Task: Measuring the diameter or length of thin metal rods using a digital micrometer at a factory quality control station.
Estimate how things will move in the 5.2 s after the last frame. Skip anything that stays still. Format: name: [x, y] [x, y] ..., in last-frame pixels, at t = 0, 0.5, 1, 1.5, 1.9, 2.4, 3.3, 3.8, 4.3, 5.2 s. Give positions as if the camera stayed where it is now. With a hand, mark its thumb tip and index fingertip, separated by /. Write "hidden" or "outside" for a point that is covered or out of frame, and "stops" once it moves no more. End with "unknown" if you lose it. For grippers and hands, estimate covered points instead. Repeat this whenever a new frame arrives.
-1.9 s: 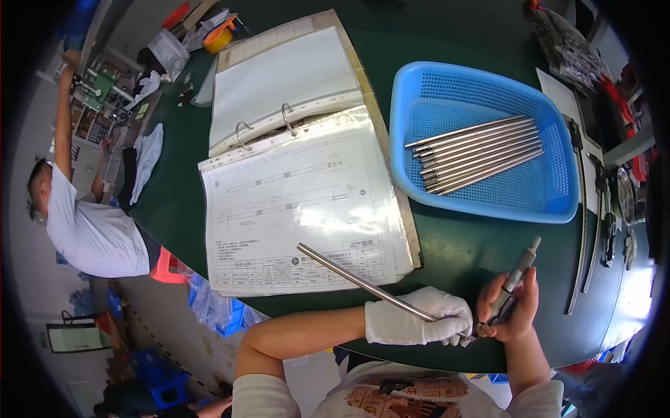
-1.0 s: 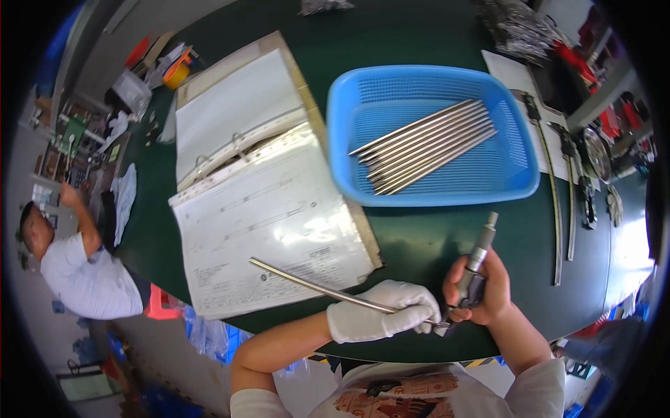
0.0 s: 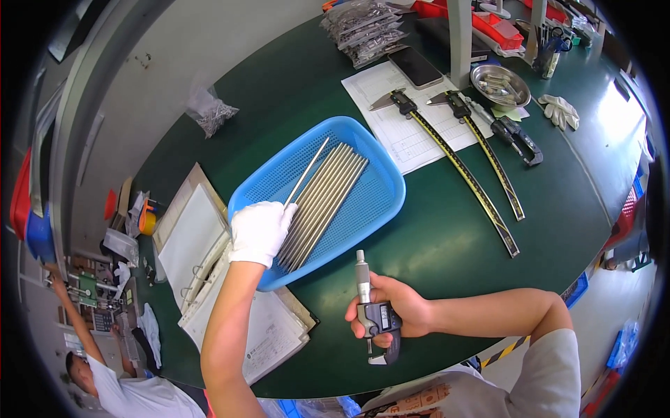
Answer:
digital micrometer: [372, 312] [370, 314] [351, 312] [341, 273] [341, 267] [337, 270] [376, 315] [393, 303] stops
thin steel rod: hidden hidden hidden hidden hidden hidden [259, 331] [288, 333] [300, 337] [301, 339]
left hand: [292, 208]/[275, 221] [291, 204]/[276, 218] [314, 220]/[306, 218] [308, 214]/[301, 210] [310, 216]/[298, 209] [317, 211]/[296, 218] [235, 311]/[265, 333] [274, 317]/[290, 326] [292, 330]/[302, 330] [299, 334]/[306, 335]
right hand: [371, 273]/[348, 320] [368, 276]/[347, 322] [344, 279]/[325, 320] [340, 276]/[327, 317] [339, 276]/[326, 315] [336, 276]/[323, 317] [382, 268]/[357, 322] [410, 253]/[375, 303] [406, 258]/[373, 306] [402, 260]/[372, 310]

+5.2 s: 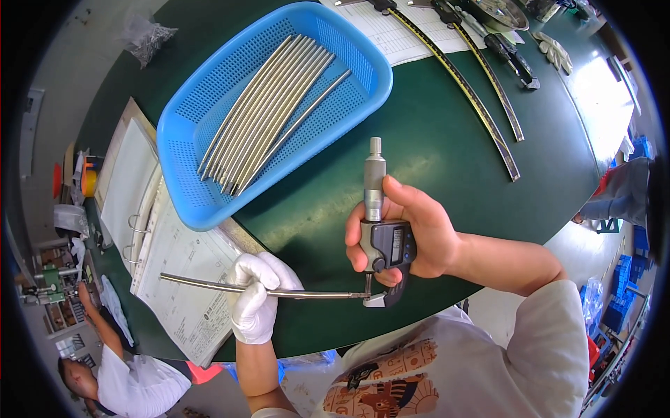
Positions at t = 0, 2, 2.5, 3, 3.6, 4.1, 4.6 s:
left hand: [259, 286]/[269, 284] [265, 284]/[273, 285] [262, 285]/[274, 289] [266, 284]/[279, 288] [267, 285]/[280, 289] [267, 283]/[279, 288] [271, 284]/[284, 289]

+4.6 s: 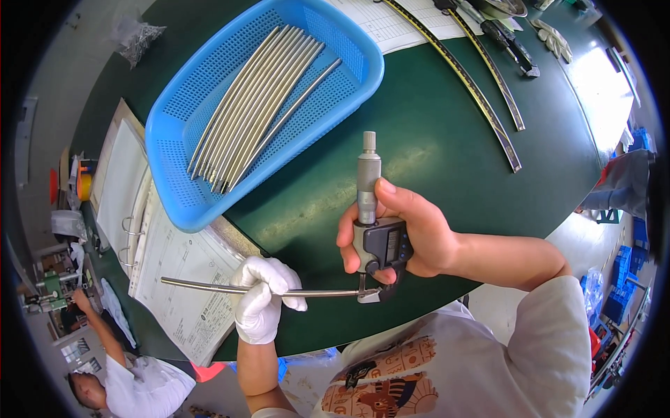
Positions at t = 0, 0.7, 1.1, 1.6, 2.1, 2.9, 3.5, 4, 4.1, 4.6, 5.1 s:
thin steel rod: [264, 292] [273, 305] [275, 307] [274, 306] [278, 306] [272, 305] stops
left hand: [264, 285]/[279, 289] [335, 302]/[337, 298] [349, 306]/[343, 299] [349, 307]/[343, 299] [348, 307]/[342, 299] [342, 304]/[336, 297] stops
right hand: [382, 173]/[342, 243] [377, 177]/[341, 252] [374, 177]/[342, 254] [376, 177]/[340, 255] [369, 183]/[344, 255] [376, 175]/[342, 253] [373, 180]/[343, 252] [371, 183]/[341, 253] [370, 184]/[341, 253] [377, 174]/[342, 249] [372, 179]/[343, 253]

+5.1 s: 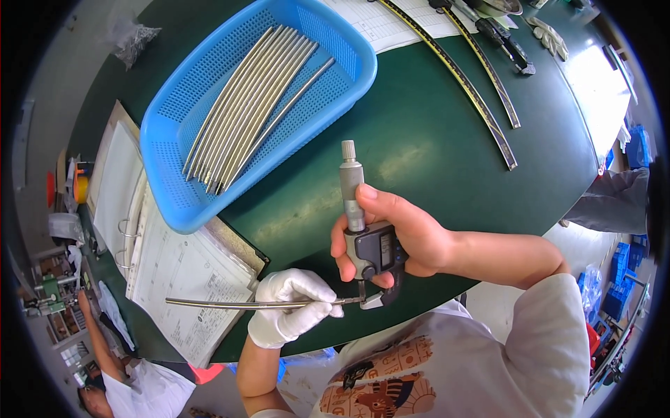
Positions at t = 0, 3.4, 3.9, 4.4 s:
thin steel rod: [265, 305] [267, 233] [276, 229] [269, 253]
left hand: [326, 302]/[323, 298] [347, 267]/[353, 263] [360, 263]/[366, 263] [354, 279]/[357, 284]

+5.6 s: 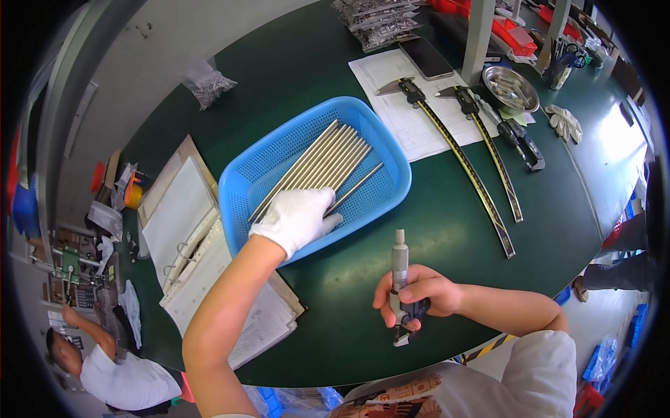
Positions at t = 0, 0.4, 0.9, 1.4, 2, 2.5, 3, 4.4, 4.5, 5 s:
digital micrometer: [404, 296] [403, 298] [367, 301] [379, 301] [389, 295] stops
thin steel rod: [340, 201] [227, 185] [248, 310] [262, 315] [291, 318] stops
left hand: [336, 214]/[320, 211] [258, 189]/[255, 196] [231, 294]/[249, 299] [273, 313]/[288, 315] [289, 317]/[301, 321] stops
right hand: [403, 295]/[379, 304] [407, 292]/[382, 307] [352, 321]/[354, 316] [357, 328]/[359, 315] [403, 251]/[367, 296] [399, 255]/[364, 298] stops

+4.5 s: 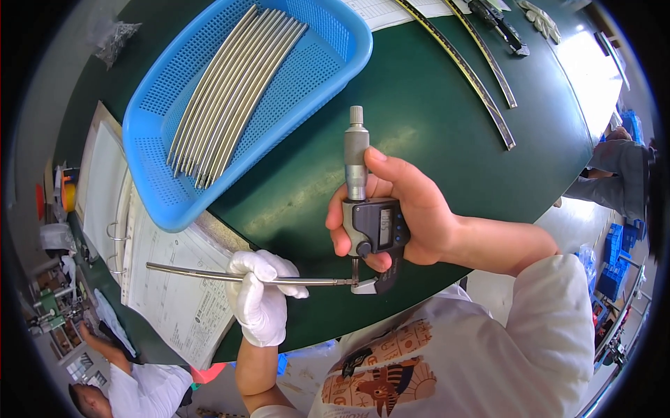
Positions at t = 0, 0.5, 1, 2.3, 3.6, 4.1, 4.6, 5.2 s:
left hand: [251, 274]/[267, 276] [251, 274]/[267, 276] [253, 275]/[269, 277] [256, 276]/[272, 278] [260, 275]/[276, 277] [261, 274]/[277, 278] [266, 275]/[284, 277] [265, 271]/[281, 273]

